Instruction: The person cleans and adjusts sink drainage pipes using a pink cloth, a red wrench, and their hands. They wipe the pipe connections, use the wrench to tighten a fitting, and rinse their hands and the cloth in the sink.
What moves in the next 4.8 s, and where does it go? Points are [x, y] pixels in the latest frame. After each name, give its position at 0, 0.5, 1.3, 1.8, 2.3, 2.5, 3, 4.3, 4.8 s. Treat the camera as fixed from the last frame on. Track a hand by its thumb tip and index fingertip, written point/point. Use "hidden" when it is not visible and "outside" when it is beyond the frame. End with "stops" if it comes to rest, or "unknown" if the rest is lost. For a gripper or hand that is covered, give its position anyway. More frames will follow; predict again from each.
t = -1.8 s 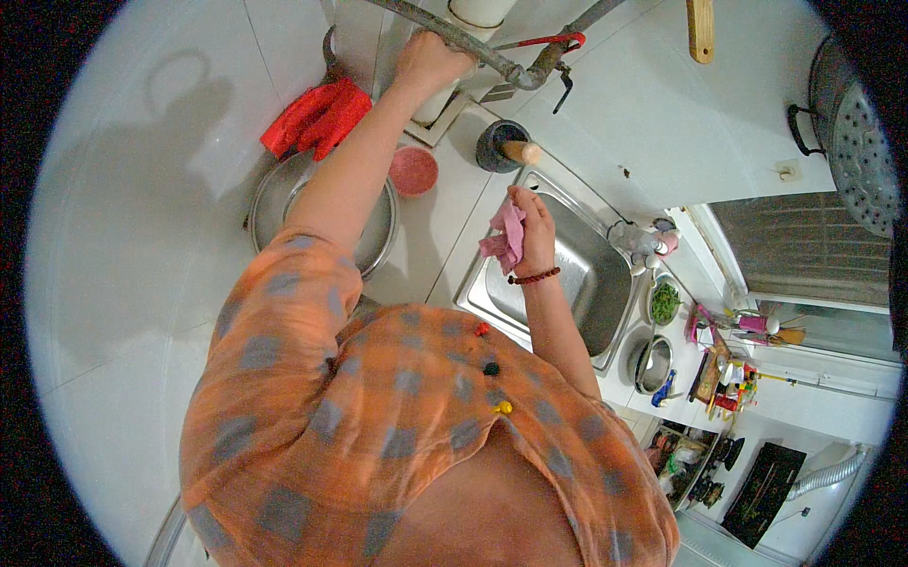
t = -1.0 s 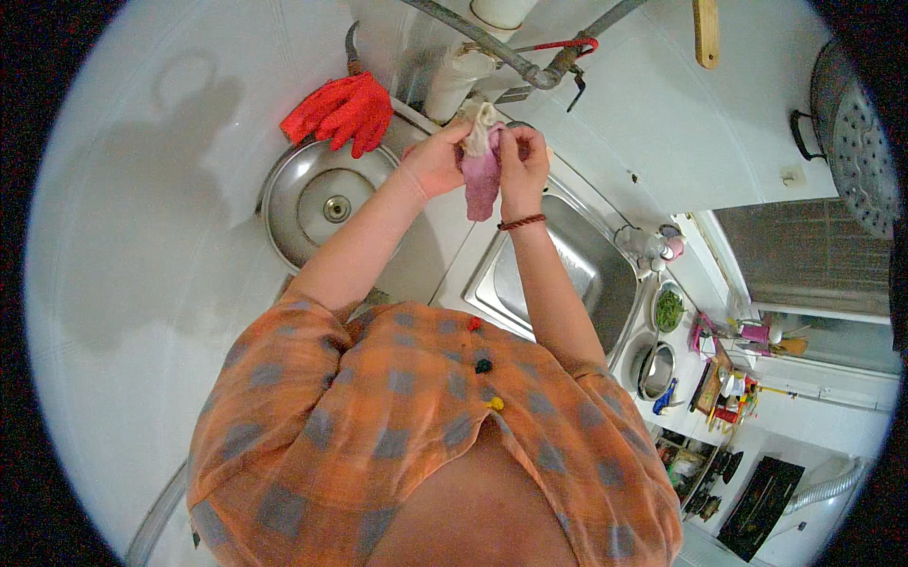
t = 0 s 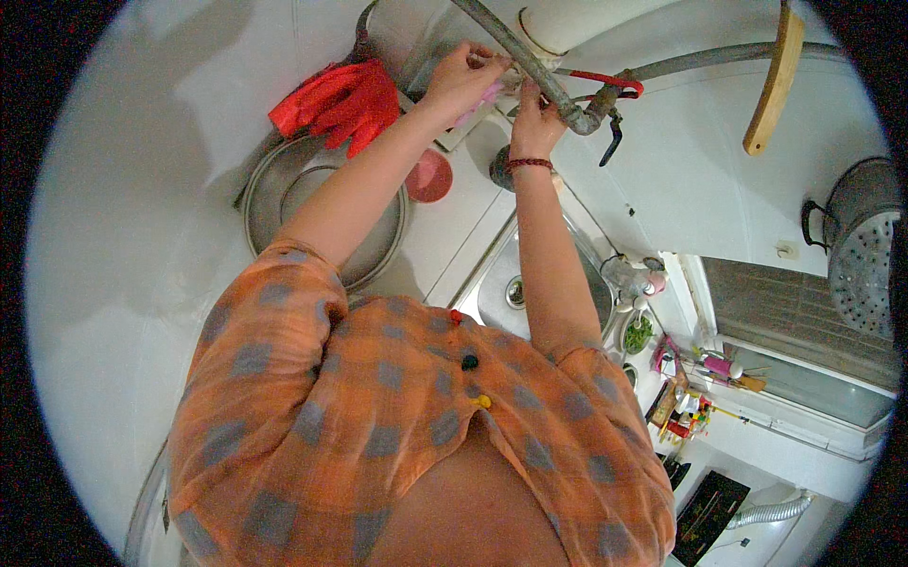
pink cloth: [488, 94] [472, 99] [422, 103] [431, 106] [454, 110] stops
crumpled off-white wipe: [512, 77] [502, 77] [497, 80] [535, 59] [501, 72] [507, 73] [516, 78] [512, 64] [514, 64]
left hand: [505, 63]/[490, 63] [500, 54]/[485, 53] [461, 50]/[460, 52] [472, 55]/[457, 50] [475, 66]/[467, 57] [485, 67]/[474, 58] [476, 65]/[471, 60] stops
right hand: [528, 84]/[537, 78] [515, 74]/[528, 69] [514, 68]/[528, 62] [513, 69]/[526, 69] [505, 74]/[508, 75] [514, 72]/[518, 74] [514, 81]/[517, 72] [519, 76]/[523, 72] [518, 78]/[526, 72]

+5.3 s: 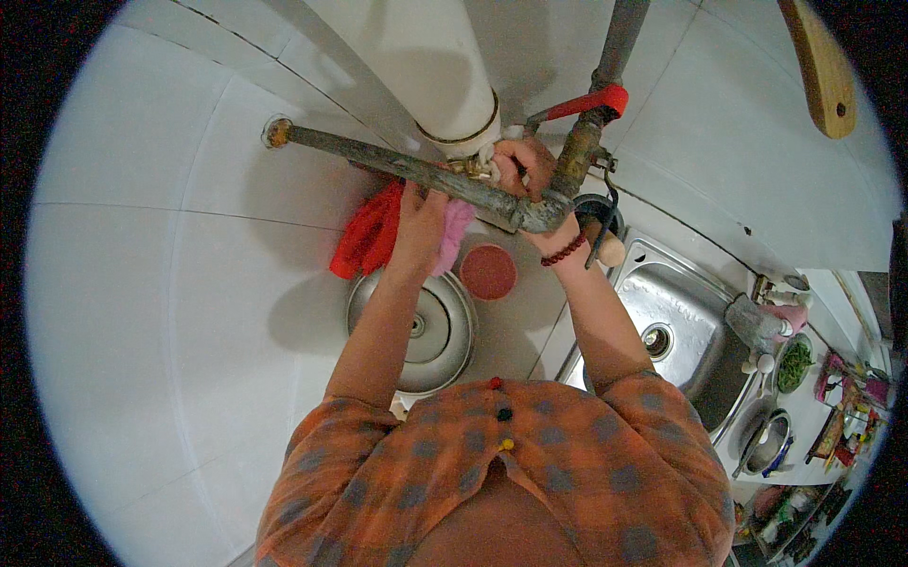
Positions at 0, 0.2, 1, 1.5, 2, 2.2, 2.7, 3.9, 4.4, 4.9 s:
crumpled off-white wipe: [488, 160] [487, 159] [476, 158] [483, 149] [464, 158] [502, 157] [490, 144] [495, 131] [497, 122] [498, 93]
right hand: [500, 166]/[502, 158] [500, 170]/[501, 162] [493, 165]/[493, 156] [496, 162]/[494, 154] [485, 169]/[482, 160] [514, 171]/[513, 161] [491, 164]/[500, 150] [483, 146]/[491, 138] [502, 120]/[505, 118] [495, 99]/[505, 103]

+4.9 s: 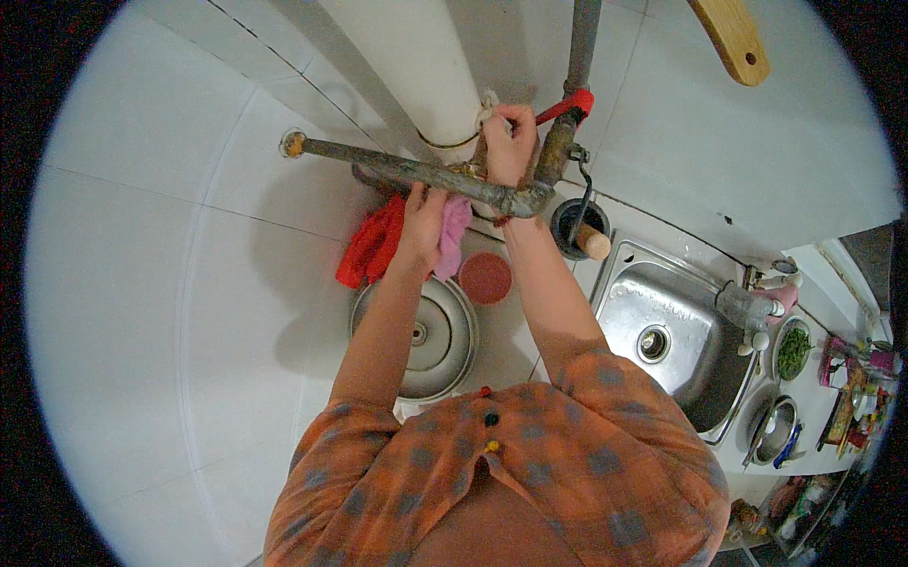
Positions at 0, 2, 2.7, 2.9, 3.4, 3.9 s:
pink cloth: [451, 234] [452, 236] [451, 274] [462, 325] [448, 351] [458, 349]
crumpled off-white wipe: [487, 109] [479, 91] [509, 251] [502, 288] [496, 310] [487, 297]
left hand: [445, 183]/[448, 171] [440, 182]/[443, 173] [448, 216]/[463, 214] [471, 268]/[488, 260] [461, 307]/[471, 287] [456, 305]/[459, 278]
right hand: [485, 114]/[493, 117] [483, 101]/[488, 101] [535, 246]/[520, 229] [533, 284]/[508, 267] [531, 317]/[534, 290] [490, 332]/[499, 281]

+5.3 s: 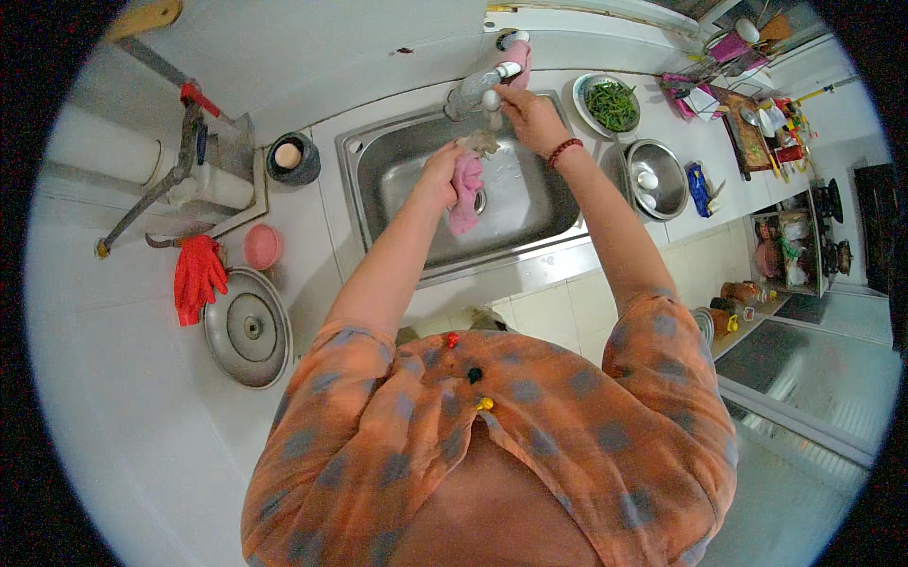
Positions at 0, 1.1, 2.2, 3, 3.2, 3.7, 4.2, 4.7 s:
pink cloth: [465, 191] [438, 209] [429, 236] [430, 242] [431, 243] [431, 242] [437, 242] [439, 238]
left hand: [463, 147]/[470, 141] [429, 168]/[427, 164] [420, 195]/[421, 193] [422, 197]/[424, 195] [423, 198]/[425, 196] [424, 196]/[427, 197] [430, 199]/[433, 197] [439, 190]/[441, 189]
right hand: [507, 106]/[498, 87] [481, 133]/[470, 132] [467, 133]/[463, 138] [480, 129]/[475, 131] [479, 126]/[474, 137] [484, 132]/[470, 130] [486, 121]/[478, 130] [512, 114]/[505, 98]

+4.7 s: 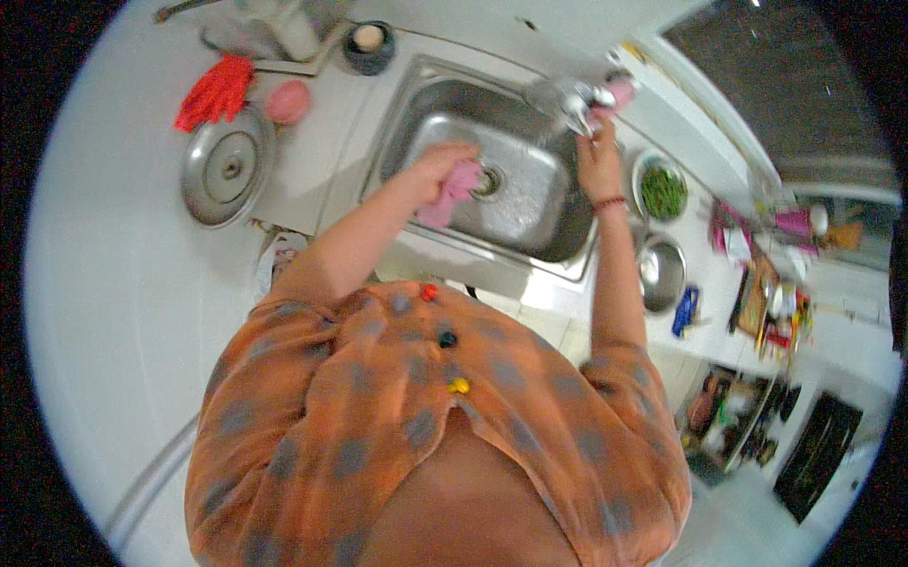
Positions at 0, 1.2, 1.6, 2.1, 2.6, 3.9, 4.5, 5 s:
pink cloth: [451, 190] [425, 188] [366, 175] [322, 169] [333, 177] [329, 122] stops
crumpled off-white wipe: hidden [489, 165] [400, 135] [354, 113] [332, 40] [302, 25] [303, 18] [302, 15]
left hand: [481, 152]/[482, 153] [456, 145]/[461, 146] [388, 135]/[395, 140] [335, 135]/[339, 144] [344, 143]/[350, 152] [313, 73]/[320, 71] [289, 15]/[290, 18] [295, 16]/[296, 18]
right hand: [588, 138]/[593, 121] [494, 154]/[486, 143] [397, 141]/[403, 131] [358, 105]/[365, 107] [329, 45]/[334, 39] [305, 21]/[313, 20] [303, 16]/[307, 18] [306, 13]/[310, 13]

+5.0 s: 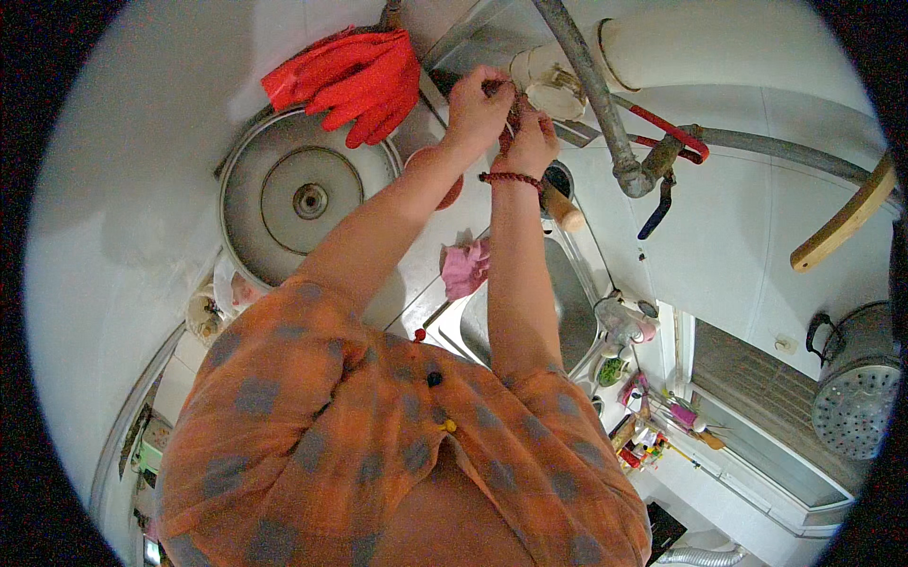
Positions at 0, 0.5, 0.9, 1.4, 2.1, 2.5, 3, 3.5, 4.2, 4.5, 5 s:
crumpled off-white wipe: [516, 96] [502, 87] [516, 71] [513, 79] [510, 69] [489, 90] [504, 76] [508, 91] [503, 97] [502, 99] [499, 103]
left hand: [510, 89]/[503, 84] [492, 77]/[486, 72] [509, 59]/[505, 56] [506, 66]/[503, 66] [508, 54]/[504, 56] [484, 80]/[484, 80] [490, 69]/[490, 66] [494, 80]/[494, 75] [473, 89]/[473, 83] [452, 97]/[448, 90] [484, 104]/[478, 100]
right hand: [526, 103]/[527, 105] [509, 111]/[506, 111] [531, 110]/[529, 106] [530, 107]/[532, 105] [524, 106]/[528, 101] [524, 106]/[531, 101] [531, 107]/[536, 106] [524, 108]/[531, 104] stops

